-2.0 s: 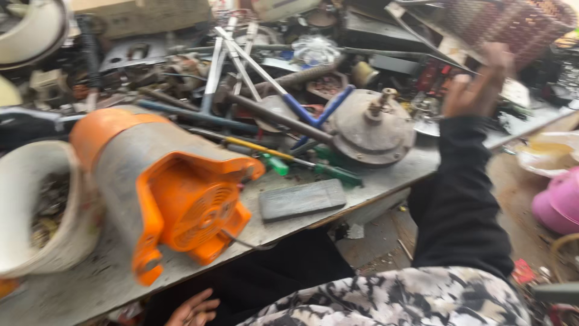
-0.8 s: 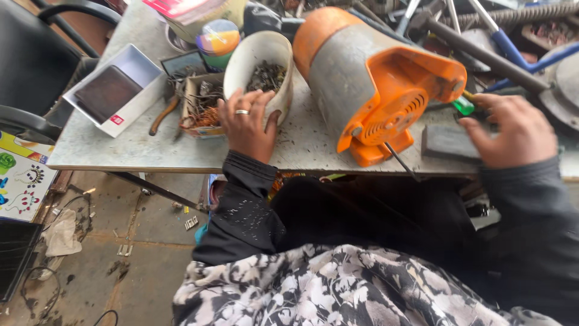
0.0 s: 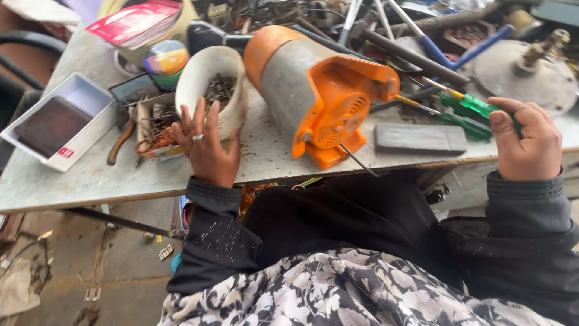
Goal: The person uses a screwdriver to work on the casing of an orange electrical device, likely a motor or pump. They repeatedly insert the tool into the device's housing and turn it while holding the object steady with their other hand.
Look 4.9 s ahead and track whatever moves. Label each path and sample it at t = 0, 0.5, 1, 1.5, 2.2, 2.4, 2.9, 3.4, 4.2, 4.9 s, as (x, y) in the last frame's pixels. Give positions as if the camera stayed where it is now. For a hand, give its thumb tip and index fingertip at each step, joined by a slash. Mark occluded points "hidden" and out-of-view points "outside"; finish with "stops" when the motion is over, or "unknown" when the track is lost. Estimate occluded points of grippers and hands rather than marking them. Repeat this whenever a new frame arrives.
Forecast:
long screwdriver with yellow shaft and green handle: (425, 109) (425, 109) (425, 109) (443, 118) (452, 133) (455, 138) (412, 146) (539, 128) (413, 96) (432, 67)
small green tester screwdriver: (469, 101) (420, 122) (429, 126) (431, 122) (431, 122) (431, 122) (431, 122) (431, 122) hidden hidden
left hand: (237, 129)/(216, 105) (263, 149)/(245, 121) (296, 168)/(280, 134) (291, 169)/(276, 134) (291, 168)/(272, 132) (288, 167)/(262, 128) (267, 166)/(236, 134) (278, 178)/(265, 153) (275, 175)/(268, 154) (271, 176)/(260, 157)
right hand: (492, 109)/(493, 102) (437, 123)/(436, 113) (464, 134)/(457, 116) (486, 142)/(485, 128) (518, 180)/(541, 159) (448, 199)/(453, 170) (439, 195)/(440, 170) (490, 176)/(507, 159) (403, 140)/(419, 122) (414, 109)/(432, 89)

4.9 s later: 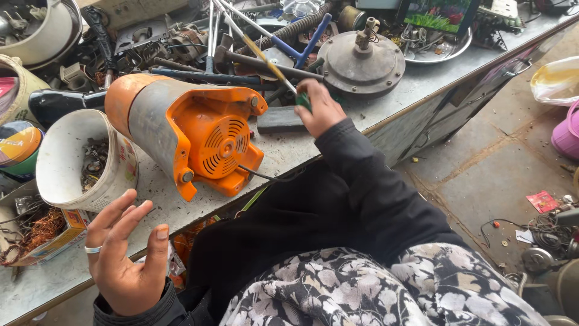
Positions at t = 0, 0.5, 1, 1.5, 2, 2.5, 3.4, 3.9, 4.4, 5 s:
long screwdriver with yellow shaft and green handle: (276, 72) (250, 90) stops
left hand: (167, 224)/(148, 211) (302, 242)/(298, 216) (467, 273)/(458, 263) (400, 289)/(398, 259) outside/(352, 292) (291, 286)/(297, 255) (271, 240)/(252, 205) (253, 231)/(257, 214) (214, 214)/(181, 200) (187, 185)/(150, 158)
right hand: (295, 109)/(301, 88) (294, 60)/(306, 25) unknown

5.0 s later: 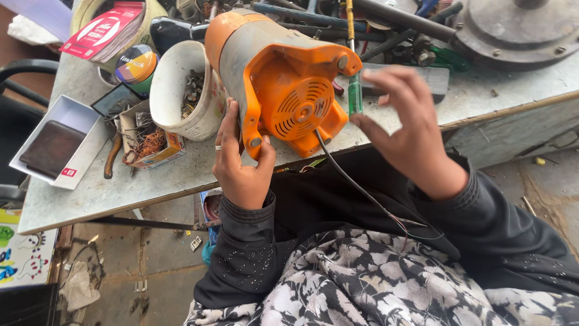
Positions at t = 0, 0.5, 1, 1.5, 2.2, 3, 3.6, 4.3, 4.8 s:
orange and grey motor appliance: (279, 81) (280, 74) (291, 78) (295, 86) (293, 85) (292, 79) (304, 79) (318, 72) (303, 65)
left hand: (262, 137)/(232, 104) (258, 140)/(232, 104) (259, 140)/(232, 101) (268, 141)/(232, 104) (270, 142)/(233, 107) (280, 149)/(254, 119) (266, 123)/(230, 89) (277, 129)/(238, 89) (287, 133)/(229, 91)
right hand: (350, 120)/(360, 77) (310, 70)/(310, 43) (331, 70)/(329, 46) (382, 97)/(392, 66) (349, 132)/(350, 122) (352, 133)/(350, 123) (363, 177)/(354, 152) (381, 141)/(380, 124) (362, 99)/(355, 80)

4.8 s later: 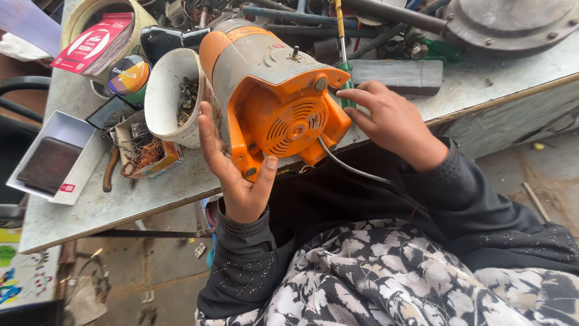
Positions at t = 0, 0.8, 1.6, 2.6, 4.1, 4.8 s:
orange and grey motor appliance: (273, 95) (271, 99) (302, 114) (299, 117) (315, 117) (315, 91)
long screwdriver with yellow shaft and green handle: (342, 38) (500, 45) (415, 165) (400, 157) (420, 169) (422, 152)
left hand: (269, 156)/(204, 122) (263, 165)/(217, 115) (278, 103)/(254, 40) (269, 80)/(263, 46) (298, 102)/(277, 51) (311, 104)/(285, 51)
right hand: (350, 111)/(342, 92) (530, 145)/(531, 111) (492, 224)/(460, 198) (469, 224)/(439, 174) (489, 246)/(453, 196) (503, 250)/(474, 196)

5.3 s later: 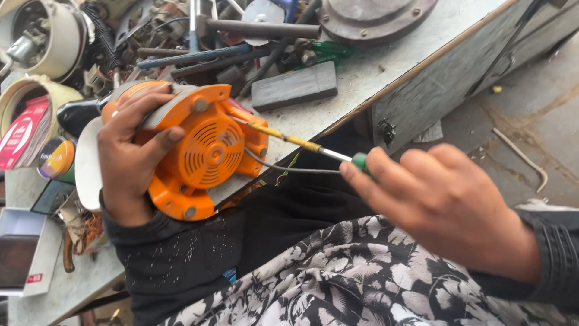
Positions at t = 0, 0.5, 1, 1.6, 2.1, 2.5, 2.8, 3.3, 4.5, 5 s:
orange and grey motor appliance: (190, 140) (168, 150) (168, 150) (172, 140) (175, 141) (177, 142) (177, 140) (175, 143) (178, 147) (167, 159)
long screwdriver with yellow shaft and green handle: (309, 147) (317, 157) (323, 152) (306, 142) (308, 150) (312, 148) (311, 144) (311, 146) (310, 153) (319, 163)
left hand: (183, 134)/(167, 102) (307, 184)/(308, 149) (314, 160)/(317, 138) (150, 126)/(149, 98) (155, 121)/(152, 95) (154, 121)/(152, 95) (155, 121)/(152, 95) (152, 122)/(149, 96) (149, 127)/(149, 101) (139, 175)/(125, 142)
right hand: (389, 191)/(350, 159) (380, 191)/(347, 162) (387, 177)/(379, 159) (374, 177)/(366, 146) (365, 180)/(369, 164) (365, 171)/(382, 167) (364, 174)/(373, 157) (369, 174)/(361, 148) (367, 190)/(362, 160) (392, 195)/(383, 178)

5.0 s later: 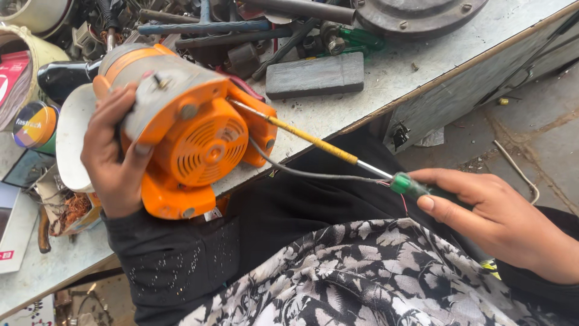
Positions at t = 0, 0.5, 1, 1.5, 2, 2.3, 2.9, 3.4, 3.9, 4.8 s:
orange and grey motor appliance: (181, 127) (195, 118) (197, 118) (191, 120) (190, 121) (189, 121) (193, 119) (191, 120) (193, 120) (198, 119)
long screwdriver with yellow shaft and green handle: (344, 156) (348, 152) (349, 155) (346, 149) (348, 150) (348, 150) (349, 147) (345, 146) (345, 143) (347, 141)
left hand: (150, 142)/(133, 99) (167, 163)/(138, 124) (200, 138)/(177, 93) (196, 138)/(166, 97) (196, 141)/(155, 91) (194, 141)/(152, 94) (198, 139)/(156, 94) (200, 140)/(156, 94) (198, 139)/(177, 104) (198, 142)/(176, 105)
right hand: (422, 203)/(410, 182) (421, 210)/(413, 174) (416, 214)/(408, 172) (415, 211)/(411, 172) (415, 209)/(409, 171) (414, 210)/(408, 170) (416, 205)/(411, 168) (414, 203)/(405, 169) (409, 204)/(403, 159) (408, 187)/(416, 160)

